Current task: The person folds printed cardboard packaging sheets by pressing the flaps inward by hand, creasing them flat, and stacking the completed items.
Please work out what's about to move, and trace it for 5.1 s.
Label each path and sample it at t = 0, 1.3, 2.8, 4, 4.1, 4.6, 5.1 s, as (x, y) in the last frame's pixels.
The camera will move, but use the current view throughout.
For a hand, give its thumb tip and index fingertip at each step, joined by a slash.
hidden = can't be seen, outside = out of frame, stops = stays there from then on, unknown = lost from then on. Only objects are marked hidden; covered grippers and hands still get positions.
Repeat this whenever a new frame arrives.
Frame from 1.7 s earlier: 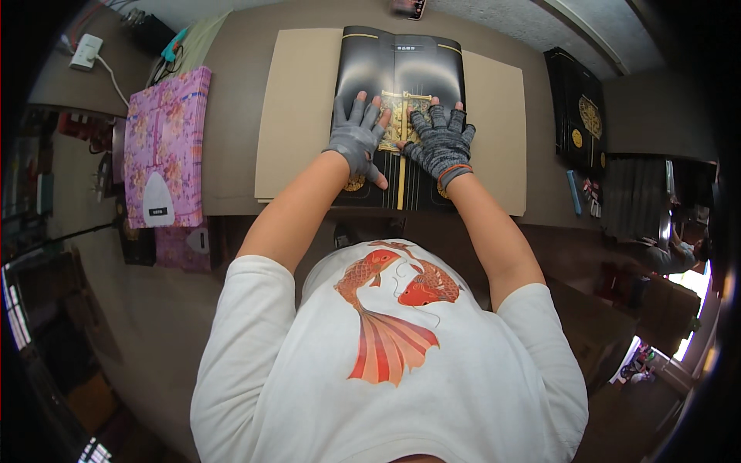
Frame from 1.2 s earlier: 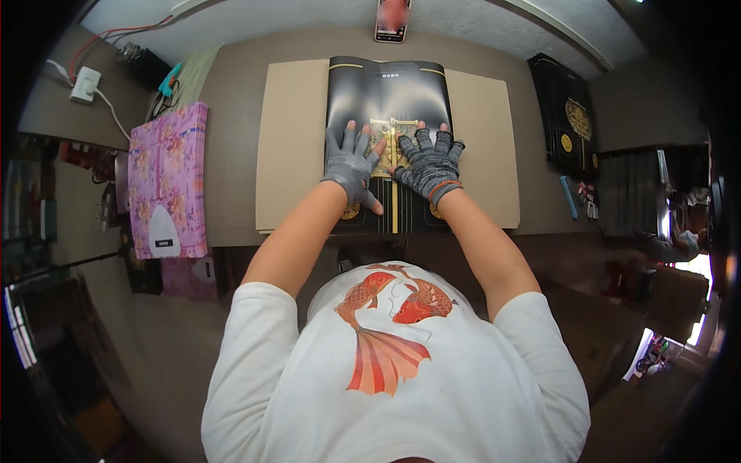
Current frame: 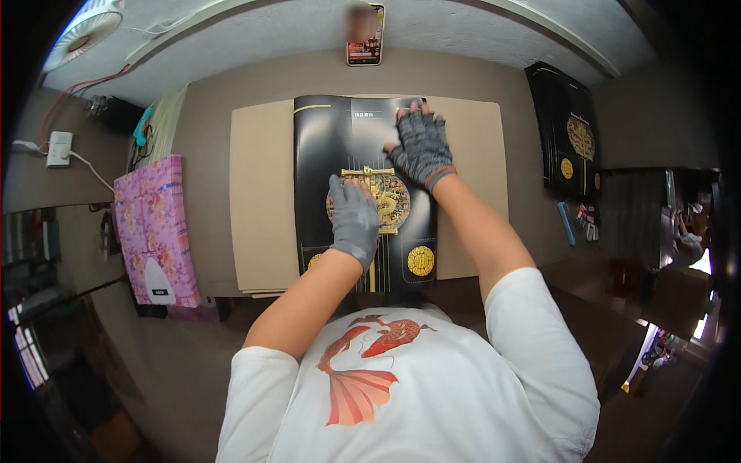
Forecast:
left hand: (366, 215)/(363, 187) (366, 245)/(358, 184) (357, 211)/(346, 164) (361, 221)/(354, 173) (362, 221)/(354, 172) (360, 209)/(354, 196) (359, 204)/(356, 194)
right hand: (388, 146)/(404, 108) (374, 229)/(380, 197) (376, 224)/(397, 180) (378, 223)/(395, 170) (379, 222)/(395, 170) (381, 191)/(375, 155) (389, 95)/(402, 68)

